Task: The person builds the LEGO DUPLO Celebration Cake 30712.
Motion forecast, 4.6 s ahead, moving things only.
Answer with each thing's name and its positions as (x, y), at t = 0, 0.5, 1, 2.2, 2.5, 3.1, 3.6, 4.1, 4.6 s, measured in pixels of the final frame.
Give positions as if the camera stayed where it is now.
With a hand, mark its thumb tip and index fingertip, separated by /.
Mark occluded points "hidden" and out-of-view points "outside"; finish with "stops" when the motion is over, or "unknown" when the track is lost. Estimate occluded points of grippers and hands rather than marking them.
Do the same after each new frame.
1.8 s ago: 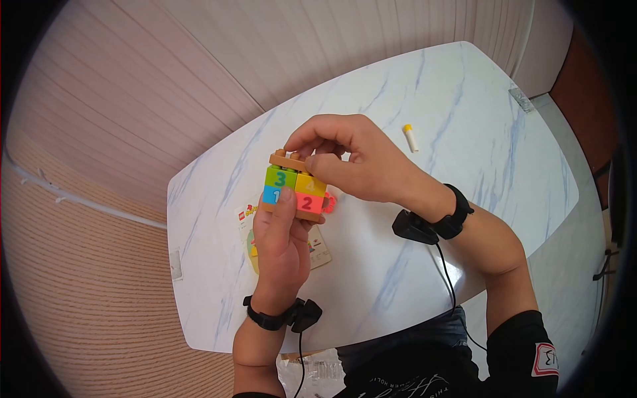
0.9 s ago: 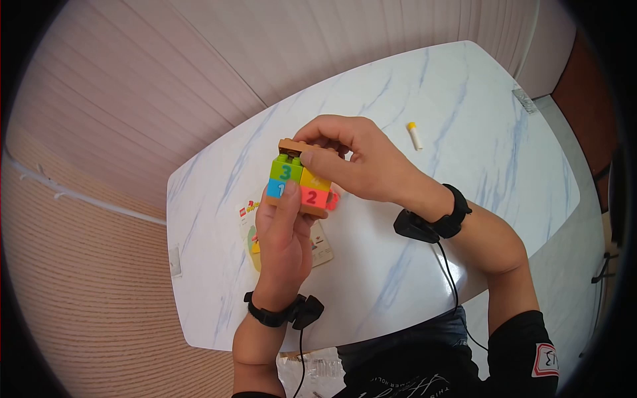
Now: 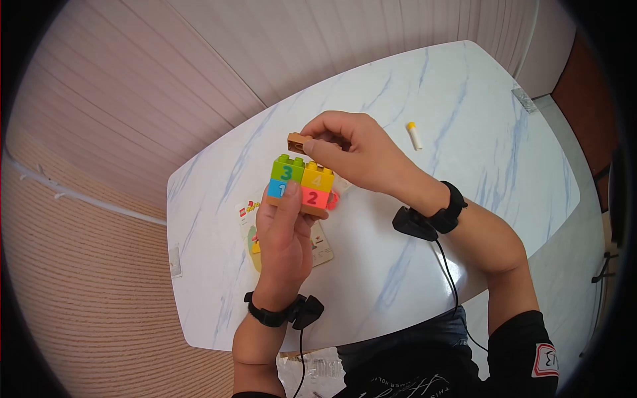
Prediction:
brown 2x4 DUPLO plate: (304, 143) (329, 157) hidden (360, 162) (360, 162) (360, 162) (358, 162) (323, 127) (304, 155)
right hand: (307, 143)/(306, 142) (330, 159)/(331, 148) (353, 161)/(353, 154) (361, 160)/(358, 153) (394, 101)/(389, 98) (382, 116)/(376, 113) (366, 160)/(365, 150) (338, 139)/(333, 132) (315, 157)/(304, 146)

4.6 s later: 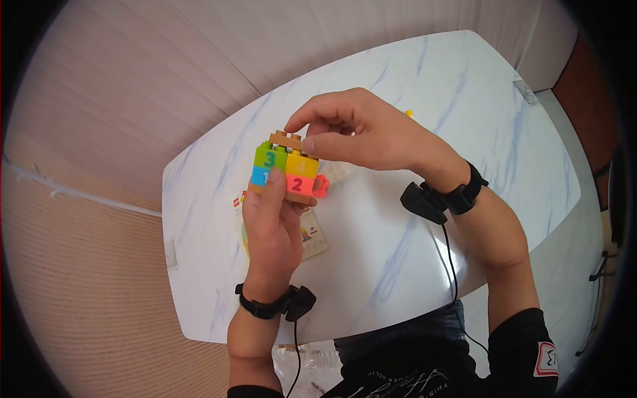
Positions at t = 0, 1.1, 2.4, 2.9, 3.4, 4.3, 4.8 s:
stack of colorful numbered DUPLO bricks on a brown base: (285, 174) (256, 198) (241, 190) (257, 202) (271, 200) (212, 196) (267, 190)
brown 2x4 DUPLO plate: (294, 142) (281, 167) (274, 144) (272, 167) (280, 168) (207, 163) (275, 166)
white rounded DUPLO brick: (338, 171) hidden hidden hidden hidden (334, 165) (281, 144)
left hand: (265, 168)/(289, 150) (262, 182)/(247, 168) (237, 174)/(237, 160) (263, 183)/(252, 164) (261, 179)/(269, 151) (192, 182)/(201, 150) (258, 168)/(271, 148)
right hand: (306, 145)/(295, 133) (299, 183)/(284, 159) (289, 163)/(278, 139) (287, 188)/(274, 158) (286, 155)/(283, 160) (346, 164)/(343, 154) (295, 150)/(280, 127)

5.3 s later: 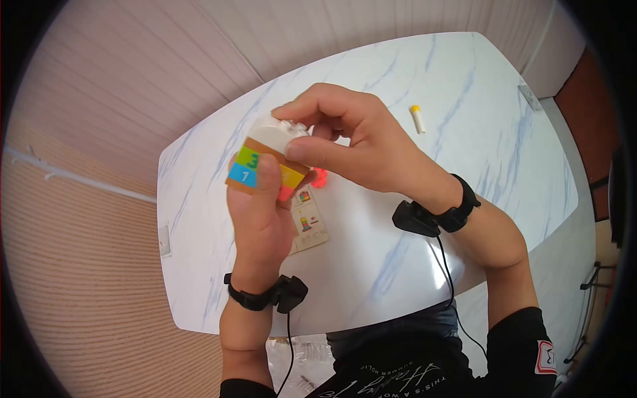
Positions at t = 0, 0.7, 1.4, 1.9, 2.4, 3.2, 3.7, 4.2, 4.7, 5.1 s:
stack of colorful numbered DUPLO bricks on a brown base: (265, 176) (239, 170) (281, 178) (277, 179) (276, 180) (236, 169) (264, 180) (268, 179) (313, 162) (379, 147)
brown 2x4 DUPLO plate: (276, 157) (245, 146) (297, 159) (291, 159) (290, 160) (243, 146) (277, 155) (275, 154) (320, 147) (383, 138)
white rounded DUPLO brick: (279, 135) (246, 129) (303, 143) (298, 143) (297, 143) (246, 132) (281, 139) (280, 138) (319, 131) (383, 127)
coral pink DUPLO flower: (318, 177) (306, 148) (321, 114) (317, 119) (313, 121) (246, 113) (288, 119) (282, 116) (320, 111) (386, 117)
white toy candle with yellow flame: (418, 119) (418, 119) (418, 119) (418, 119) (418, 119) (381, 123) (287, 72) (270, 75) (323, 70) (391, 95)
left hand: (263, 149)/(277, 129) (225, 147)/(245, 126) (284, 154)/(291, 134) (272, 155)/(286, 132) (273, 154)/(283, 131) (220, 149)/(236, 136) (253, 154)/(262, 136) (252, 156)/(267, 132) (302, 164)/(312, 141) (373, 195)/(377, 182)
right hand: (291, 148)/(282, 119) (308, 152)/(306, 151) (323, 89)/(310, 109) (319, 95)/(309, 112) (322, 93)/(307, 105) (381, 113)/(372, 104) (308, 41)/(294, 28) (301, 51)/(281, 14) (320, 158)/(316, 117) (388, 141)/(385, 119)

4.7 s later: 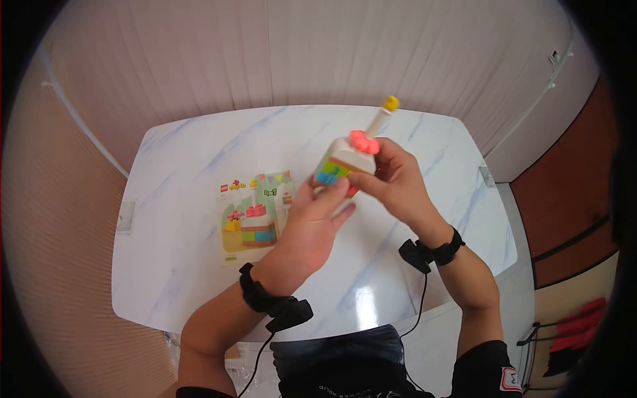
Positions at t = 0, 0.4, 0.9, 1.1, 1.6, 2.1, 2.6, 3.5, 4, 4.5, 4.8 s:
stack of colorful numbered DUPLO bricks on a brown base: (339, 178) (370, 187) (369, 184) (372, 184) (370, 184) (361, 193) (364, 194) (370, 185) stops
brown 2x4 DUPLO plate: (349, 168) (375, 181) (373, 178) (374, 179) (374, 178) (364, 189) (366, 190) (374, 181) stops
white rounded DUPLO brick: (352, 156) (377, 172) (374, 171) (375, 172) (376, 172) (364, 183) (364, 183) (373, 174) stops
coral pink DUPLO flower: (364, 142) (383, 165) (381, 165) (381, 165) (381, 165) (370, 177) (370, 177) (378, 167) stops
white toy candle with yellow flame: (381, 117) (392, 150) (390, 151) (390, 151) (389, 151) (378, 162) (379, 161) (388, 151) stops
left hand: (337, 175)/(337, 164) (371, 217)/(367, 212) (375, 224)/(375, 226) (377, 227)/(376, 231) (375, 225)/(376, 229) (359, 212)/(353, 209) (362, 214)/(344, 195) (359, 210)/(352, 205) (361, 214)/(361, 210) (366, 217)/(365, 213) (365, 218)/(365, 213)
right hand: (350, 175)/(352, 146) (379, 183)/(379, 167) (379, 179)/(382, 157) (388, 155)/(385, 137) (385, 150)/(383, 146) (374, 164)/(372, 160) (372, 166)/(372, 159) (380, 154)/(378, 148) stops

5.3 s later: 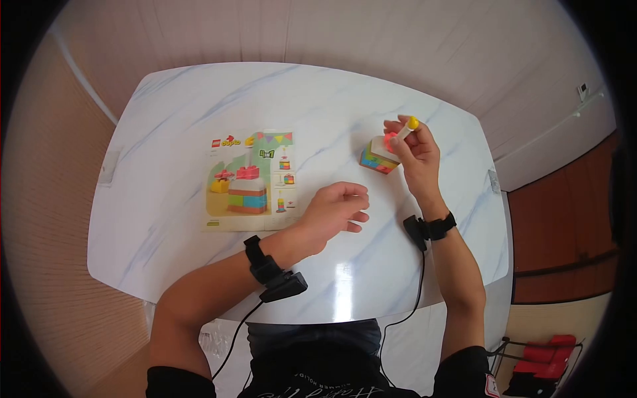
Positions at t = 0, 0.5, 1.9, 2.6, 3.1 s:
right hand: (396, 134)/(399, 117) (446, 177)/(438, 173) (378, 348)/(380, 339) (378, 351)/(377, 344) (378, 353)/(382, 349)

